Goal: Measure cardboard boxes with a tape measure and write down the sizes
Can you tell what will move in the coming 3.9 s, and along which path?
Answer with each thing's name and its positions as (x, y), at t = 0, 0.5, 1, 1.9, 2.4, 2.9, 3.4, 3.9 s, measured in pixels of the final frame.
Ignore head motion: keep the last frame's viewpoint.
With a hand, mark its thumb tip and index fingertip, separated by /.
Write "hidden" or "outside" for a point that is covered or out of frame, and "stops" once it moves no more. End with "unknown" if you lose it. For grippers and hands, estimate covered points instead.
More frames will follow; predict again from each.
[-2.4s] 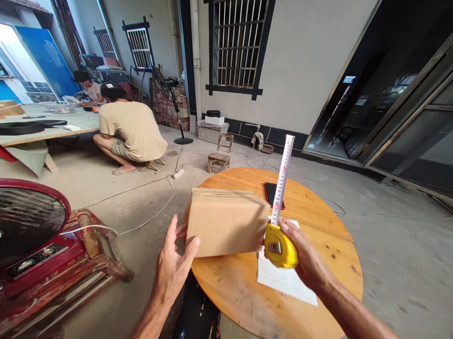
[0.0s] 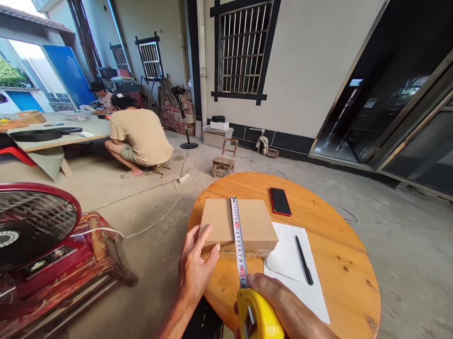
brown cardboard box: (237, 226) (219, 209) stops
yellow tape measure: (258, 316) outside outside (256, 241) (224, 201) stops
black pen: (304, 260) (304, 260) (304, 260) (304, 260) (304, 260) (306, 262) (364, 271) (311, 287)
left hand: (213, 243)/(211, 226) (202, 248)/(188, 225) (215, 266)/(206, 257) (220, 254)/(223, 236) (209, 227)/(210, 212) (275, 292)/(281, 273) (272, 296)/(278, 279) (276, 311)/(283, 290)

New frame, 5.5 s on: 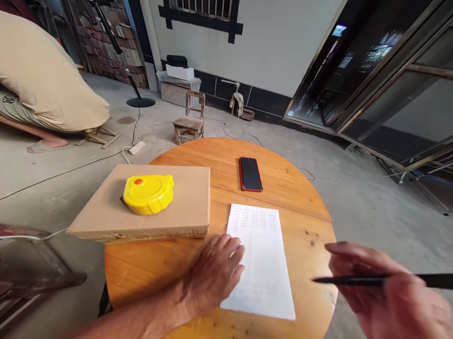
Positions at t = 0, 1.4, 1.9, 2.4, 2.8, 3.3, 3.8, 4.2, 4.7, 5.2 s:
left hand: (237, 265)/(242, 261) (241, 257)/(245, 248) (241, 258)/(243, 253) (241, 258)/(243, 249) stops

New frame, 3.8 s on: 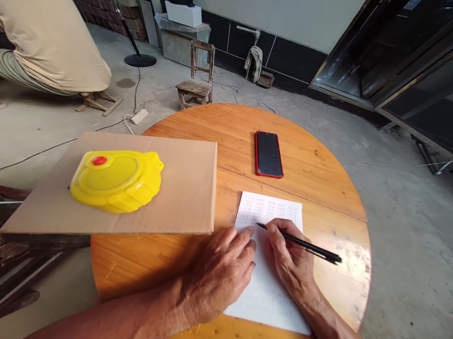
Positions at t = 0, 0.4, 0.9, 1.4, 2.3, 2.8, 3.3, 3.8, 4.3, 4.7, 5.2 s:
black pen: (299, 242) (297, 242) (295, 242) (295, 242) (298, 243) (304, 243) (303, 241) (301, 241) (311, 243) (310, 243) (281, 237)
right hand: (271, 226)/(267, 233) (270, 226)/(266, 233) (268, 226)/(264, 233) (267, 227)/(264, 235) (269, 227)/(266, 234) (275, 226)/(271, 234) (274, 225)/(270, 233) (273, 225)/(270, 232) (278, 226)/(275, 233) (285, 221)/(286, 213) (294, 236)/(272, 219)

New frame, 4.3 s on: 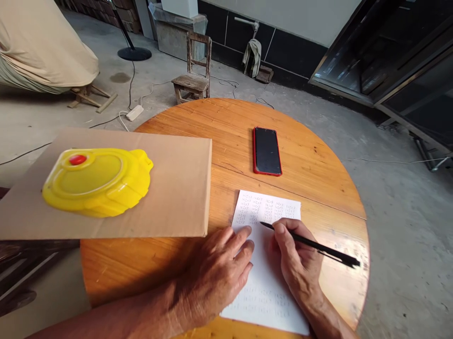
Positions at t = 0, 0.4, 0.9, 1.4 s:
black pen: (310, 244) (310, 244) (279, 237) (282, 239)
left hand: (250, 258)/(256, 247) (250, 260)/(255, 249) (247, 257)/(254, 253) (230, 318)/(250, 289)
right hand: (277, 226)/(273, 233) (284, 221)/(285, 212) (293, 236)/(271, 219) (303, 307)/(298, 280)

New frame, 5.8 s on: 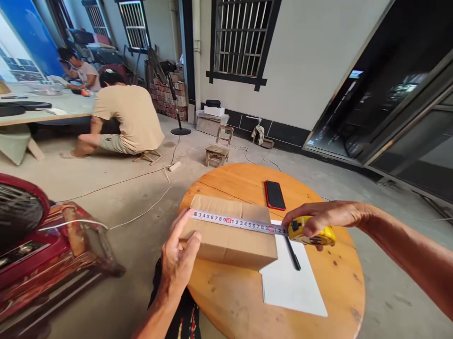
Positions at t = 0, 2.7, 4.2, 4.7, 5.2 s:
brown cardboard box: (231, 233) hidden (224, 225) (226, 218) (226, 218)
yellow tape measure: (311, 231) (285, 287) hidden hidden (270, 320)
right hand: (305, 235)/(286, 235) (291, 279)/(280, 250) unknown

